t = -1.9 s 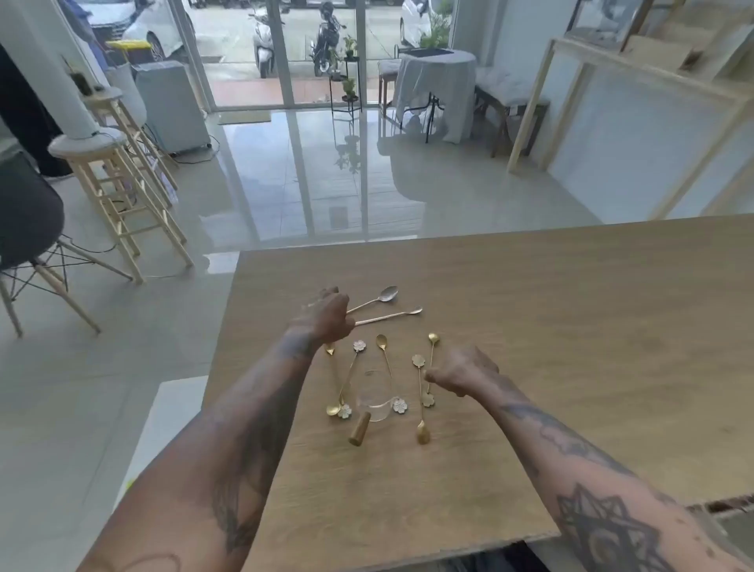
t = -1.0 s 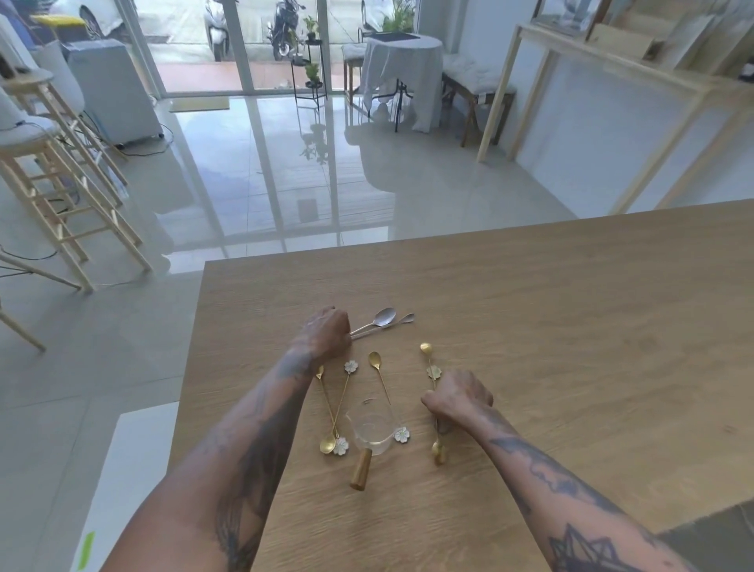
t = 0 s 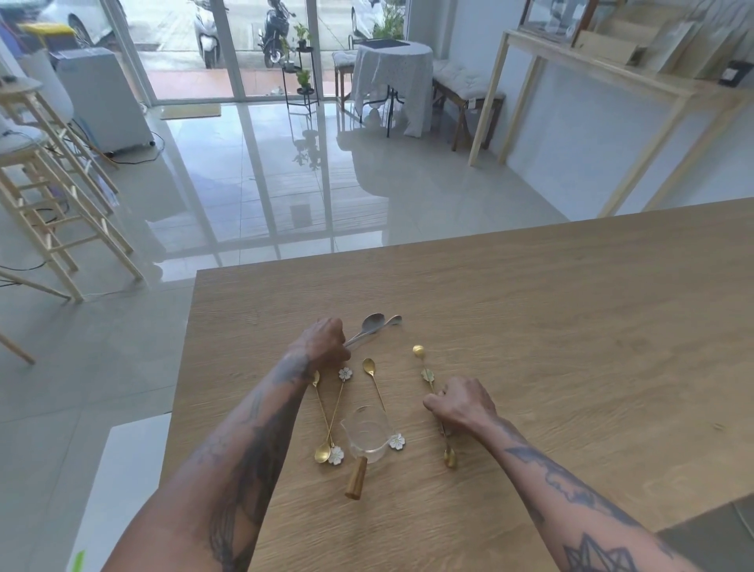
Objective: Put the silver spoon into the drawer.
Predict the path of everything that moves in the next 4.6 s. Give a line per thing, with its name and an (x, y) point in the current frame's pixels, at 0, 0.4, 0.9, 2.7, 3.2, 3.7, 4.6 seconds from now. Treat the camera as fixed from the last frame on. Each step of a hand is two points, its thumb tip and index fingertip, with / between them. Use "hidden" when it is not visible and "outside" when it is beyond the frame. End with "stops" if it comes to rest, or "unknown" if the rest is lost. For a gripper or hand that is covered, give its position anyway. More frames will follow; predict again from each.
pair of silver spoons: (357, 336) (351, 312) (344, 264) outside outside (290, 550) outside
pair of gold flower spoons: (436, 405) (454, 388) (497, 345) outside outside (338, 537) outside
left hand: (341, 350)/(341, 354) (333, 324)/(338, 334) (322, 281)/(330, 284) outside outside (283, 548)/(276, 544) outside
right hand: (431, 398)/(445, 407) (448, 382)/(454, 393) (482, 331)/(492, 344) outside outside (343, 533)/(345, 527) outside

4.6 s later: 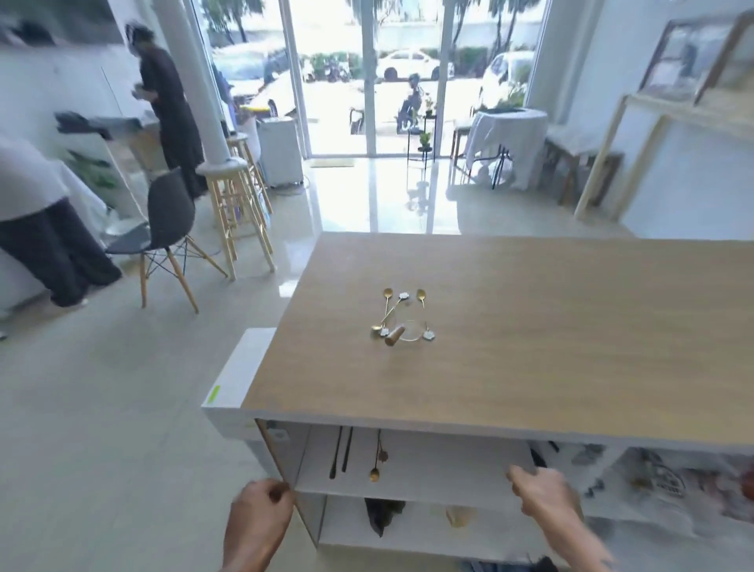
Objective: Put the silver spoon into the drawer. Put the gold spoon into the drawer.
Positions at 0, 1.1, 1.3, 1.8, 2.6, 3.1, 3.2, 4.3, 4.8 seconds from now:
pair of gold flower spoons: (388, 314) (388, 314) (388, 314) (384, 311) (378, 236) (387, 220) (394, 248) (377, 512) (401, 452)
single gold flower spoon: (424, 315) (424, 315) (424, 315) (422, 309) (450, 222) (505, 211) (522, 242) (430, 518) (430, 459)
left hand: (293, 492)/(299, 499) (357, 299)/(359, 303) (376, 298)/(373, 304) (387, 311)/(380, 311) (379, 232)/(379, 242) (391, 214)/(388, 228) (397, 243)/(391, 255) (378, 511)/(374, 514) (397, 448)/(387, 448)
right hand: (510, 467)/(513, 499) (465, 297)/(468, 307) (449, 296)/(453, 303) (422, 308)/(430, 317) (453, 230)/(456, 233) (498, 214)/(500, 235) (511, 245)/(511, 262) (433, 504)/(437, 508) (439, 462)/(442, 467)

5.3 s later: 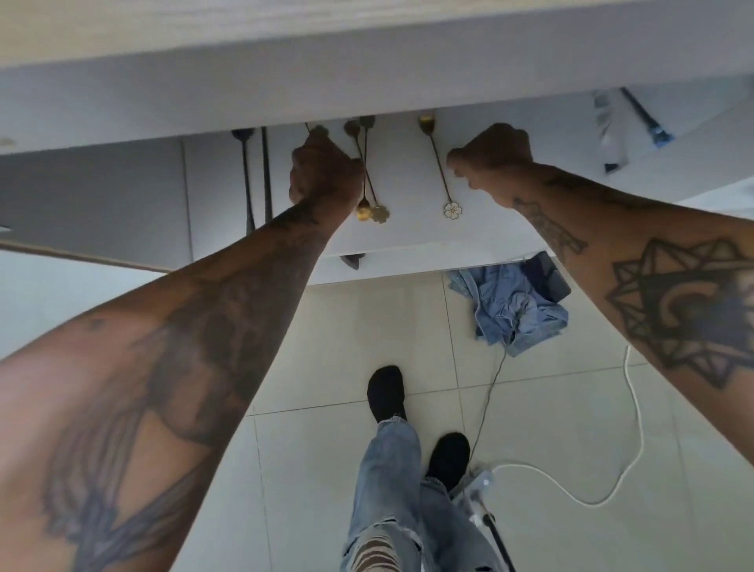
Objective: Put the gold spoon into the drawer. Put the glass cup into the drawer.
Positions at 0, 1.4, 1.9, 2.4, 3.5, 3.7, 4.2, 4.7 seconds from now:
pair of gold flower spoons: (365, 171) (380, 198) stops
glass cup with wooden handle: outside outside outside outside hidden (678, 382) (527, 223) (484, 127)

